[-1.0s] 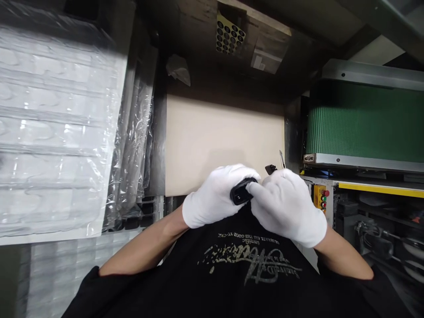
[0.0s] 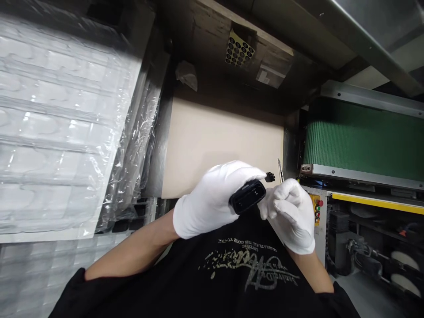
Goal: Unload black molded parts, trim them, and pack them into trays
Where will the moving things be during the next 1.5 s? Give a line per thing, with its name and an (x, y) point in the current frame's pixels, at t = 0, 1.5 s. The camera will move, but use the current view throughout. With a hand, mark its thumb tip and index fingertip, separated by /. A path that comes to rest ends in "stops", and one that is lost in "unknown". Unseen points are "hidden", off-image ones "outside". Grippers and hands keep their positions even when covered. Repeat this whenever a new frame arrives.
black molded part: (248, 196) (256, 176)
left hand: (252, 186)/(266, 183) (255, 181)/(253, 173)
right hand: (271, 199)/(278, 200) (266, 181)/(265, 175)

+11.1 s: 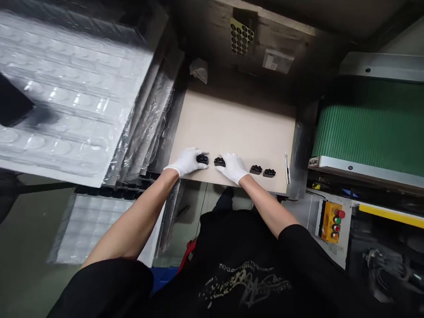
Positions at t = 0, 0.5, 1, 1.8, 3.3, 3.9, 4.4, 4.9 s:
black molded part: (256, 170) (256, 171) (333, 239) outside hidden hidden hidden hidden
black molded part: (269, 173) (267, 176) (327, 229) outside hidden hidden hidden hidden
black molded part: (202, 159) (200, 161) (200, 161) (200, 161) (200, 161) (206, 180) (213, 202) (221, 217)
left hand: (206, 167)/(206, 156) (260, 176)/(261, 165) (347, 241)/(338, 236) outside (256, 214)/(247, 215) unknown
right hand: (219, 167)/(220, 160) (266, 180)/(265, 175) unknown

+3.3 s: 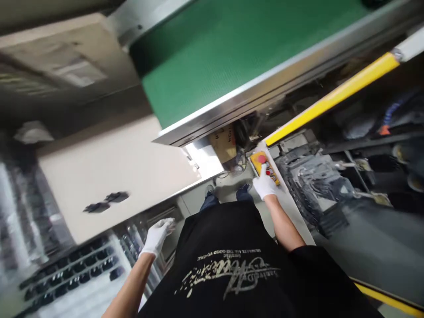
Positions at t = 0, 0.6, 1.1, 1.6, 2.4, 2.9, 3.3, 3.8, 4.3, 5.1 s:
black molded part: (97, 208) (101, 222) (106, 239) (118, 247) (127, 276) (63, 285) outside hidden hidden hidden
black molded part: (117, 197) (117, 197) (117, 197) (117, 197) (117, 197) (117, 197) (117, 197) (117, 197) (110, 197) (130, 265)
black air blow gun: hidden hidden hidden (190, 230) (179, 237) (133, 228) (158, 211) (182, 220) (192, 209) (195, 220)

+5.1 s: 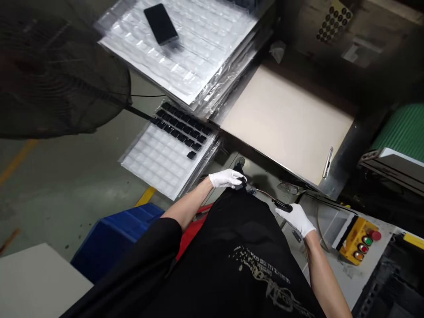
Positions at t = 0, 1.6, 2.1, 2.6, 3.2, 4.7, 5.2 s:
black molded part: (241, 183) hidden (197, 151) hidden hidden hidden hidden
black air blow gun: (282, 205) (293, 201) hidden hidden hidden hidden hidden
right hand: (276, 208)/(282, 216) (297, 197)/(301, 198) unknown

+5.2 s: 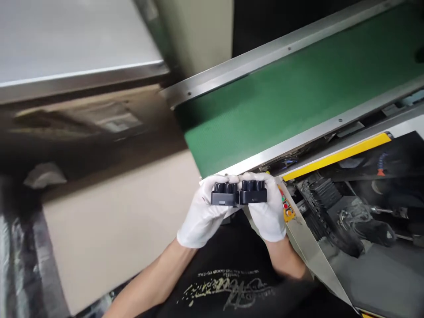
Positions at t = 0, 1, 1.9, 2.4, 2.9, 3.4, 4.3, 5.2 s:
black molded part: (253, 192) (71, 295) (41, 312) outside outside (104, 254) outside outside
black molded part: (224, 194) outside outside outside outside (55, 276) outside outside
left hand: (238, 205)/(229, 182) outside/(24, 292) outside/(8, 297) outside (54, 309)/(24, 271) (85, 266)/(105, 233) outside outside
right hand: (251, 197)/(257, 178) outside/(79, 269) outside/(53, 279) (53, 317)/outside (50, 311)/outside (92, 262)/(108, 231) outside/(31, 298) outside

